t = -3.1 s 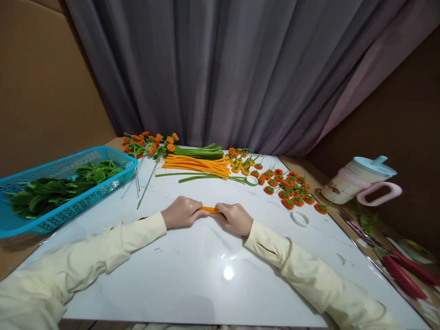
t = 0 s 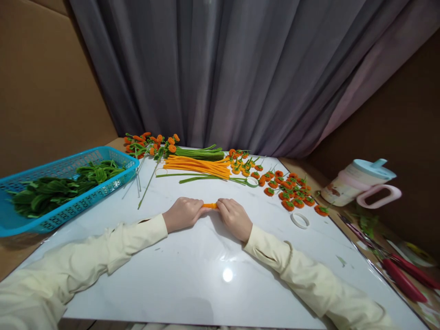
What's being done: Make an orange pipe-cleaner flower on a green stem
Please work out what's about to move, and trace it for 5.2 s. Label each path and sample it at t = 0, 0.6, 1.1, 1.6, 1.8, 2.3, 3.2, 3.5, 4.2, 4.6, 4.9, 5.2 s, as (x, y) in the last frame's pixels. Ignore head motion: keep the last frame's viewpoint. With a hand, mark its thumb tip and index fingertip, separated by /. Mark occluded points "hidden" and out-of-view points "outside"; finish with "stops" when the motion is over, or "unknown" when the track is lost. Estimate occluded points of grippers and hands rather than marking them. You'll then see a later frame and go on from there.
coiled orange pipe cleaner: (210, 205) (211, 206) (210, 209) (208, 210) (209, 210) (208, 207) (210, 208) (208, 210) (192, 198) (182, 191) (174, 186) (188, 203)
thin wooden stick: hidden hidden hidden hidden hidden hidden hidden (211, 210) (208, 206) (208, 201) (212, 192) (214, 199)
left hand: (208, 209)/(199, 212) (207, 207)/(202, 214) (207, 210)/(202, 216) (208, 211)/(202, 216) (210, 213)/(203, 215) (208, 209)/(203, 213) (211, 214)/(206, 207) (208, 211)/(202, 209) (202, 206)/(196, 206) (196, 196)/(188, 199) (188, 177)/(175, 185) (203, 189)/(196, 202)
right hand: (218, 207)/(215, 206) (217, 209)/(213, 205) (217, 212)/(212, 208) (215, 213)/(210, 208) (215, 213)/(211, 210) (217, 211)/(211, 205) (218, 211)/(211, 207) (219, 211)/(210, 209) (220, 209)/(212, 206) (223, 207)/(216, 202) (229, 199)/(222, 198) (222, 202)/(217, 201)

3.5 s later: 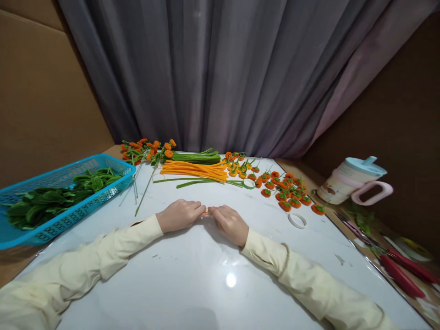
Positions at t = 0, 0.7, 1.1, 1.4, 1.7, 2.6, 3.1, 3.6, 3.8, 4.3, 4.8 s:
coiled orange pipe cleaner: (205, 214) (188, 203) (179, 196) (171, 191) (185, 208) (193, 217) (192, 217) (193, 219) (192, 219) (193, 217) (191, 215)
thin wooden stick: (208, 214) (205, 210) (205, 204) (209, 195) (211, 203) (211, 191) stops
left hand: (205, 215)/(199, 213) (199, 210)/(194, 210) (193, 201)/(185, 203) (184, 182)/(171, 190) (199, 193)/(193, 207) (205, 213)/(203, 215) (204, 208)/(202, 215) (205, 208)/(204, 216) (205, 208)/(204, 216) (205, 206)/(205, 213) (204, 205)/(201, 212)
right hand: (216, 214)/(207, 213) (217, 212)/(209, 210) (220, 210)/(213, 206) (226, 202)/(219, 201) (219, 206)/(214, 204) (207, 213)/(208, 211) (206, 213)/(207, 213) (207, 214)/(207, 214) (207, 213)/(207, 215) (212, 205)/(213, 208) (221, 189)/(221, 187)

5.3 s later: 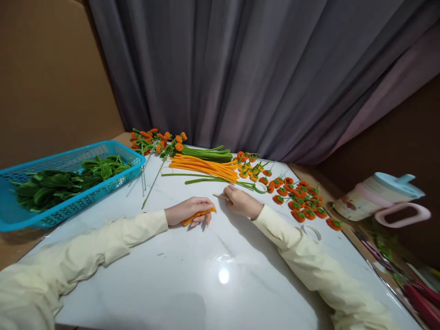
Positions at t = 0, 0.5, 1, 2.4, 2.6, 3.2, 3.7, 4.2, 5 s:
thin wooden stick: (221, 196) (220, 214) (222, 212) (250, 214) stops
left hand: (215, 206)/(213, 213) (214, 204)/(209, 214) (214, 204)/(212, 210) (216, 206)/(211, 215) (217, 205)/(211, 215) (217, 206)/(210, 217) (216, 207)/(211, 217) (217, 211)/(212, 219) (218, 222)/(210, 226)
right hand: (230, 201)/(225, 198) (222, 215)/(215, 212) (222, 212)/(217, 209) (219, 211)/(218, 212) (219, 211)/(217, 212) (218, 211)/(215, 215) (216, 215)/(218, 210) (216, 219)/(216, 212) (213, 227)/(215, 220)

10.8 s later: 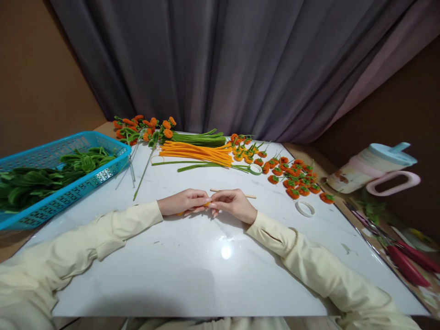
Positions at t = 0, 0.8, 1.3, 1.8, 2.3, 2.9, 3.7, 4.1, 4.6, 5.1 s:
left hand: (212, 200)/(205, 208) (212, 200)/(206, 208) (212, 198)/(206, 207) (212, 198)/(206, 208) (212, 199)/(205, 208) (212, 199)/(207, 208) (210, 194)/(207, 205) (208, 190)/(213, 196) (211, 191)/(208, 201) (211, 192)/(209, 202)
right hand: (211, 206)/(209, 203) (210, 205)/(210, 203) (210, 206)/(211, 202) (210, 206)/(210, 202) (210, 205)/(210, 202) (213, 205)/(211, 201) (219, 191)/(217, 186) (222, 193)/(219, 190) (211, 198)/(210, 196) (213, 199)/(208, 200)

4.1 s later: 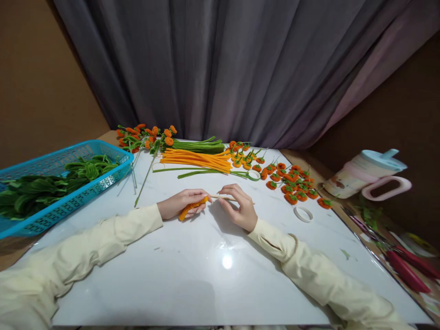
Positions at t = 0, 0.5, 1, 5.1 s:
right hand: (221, 198)/(218, 196) (211, 204)/(209, 202) (212, 205)/(208, 205) unknown

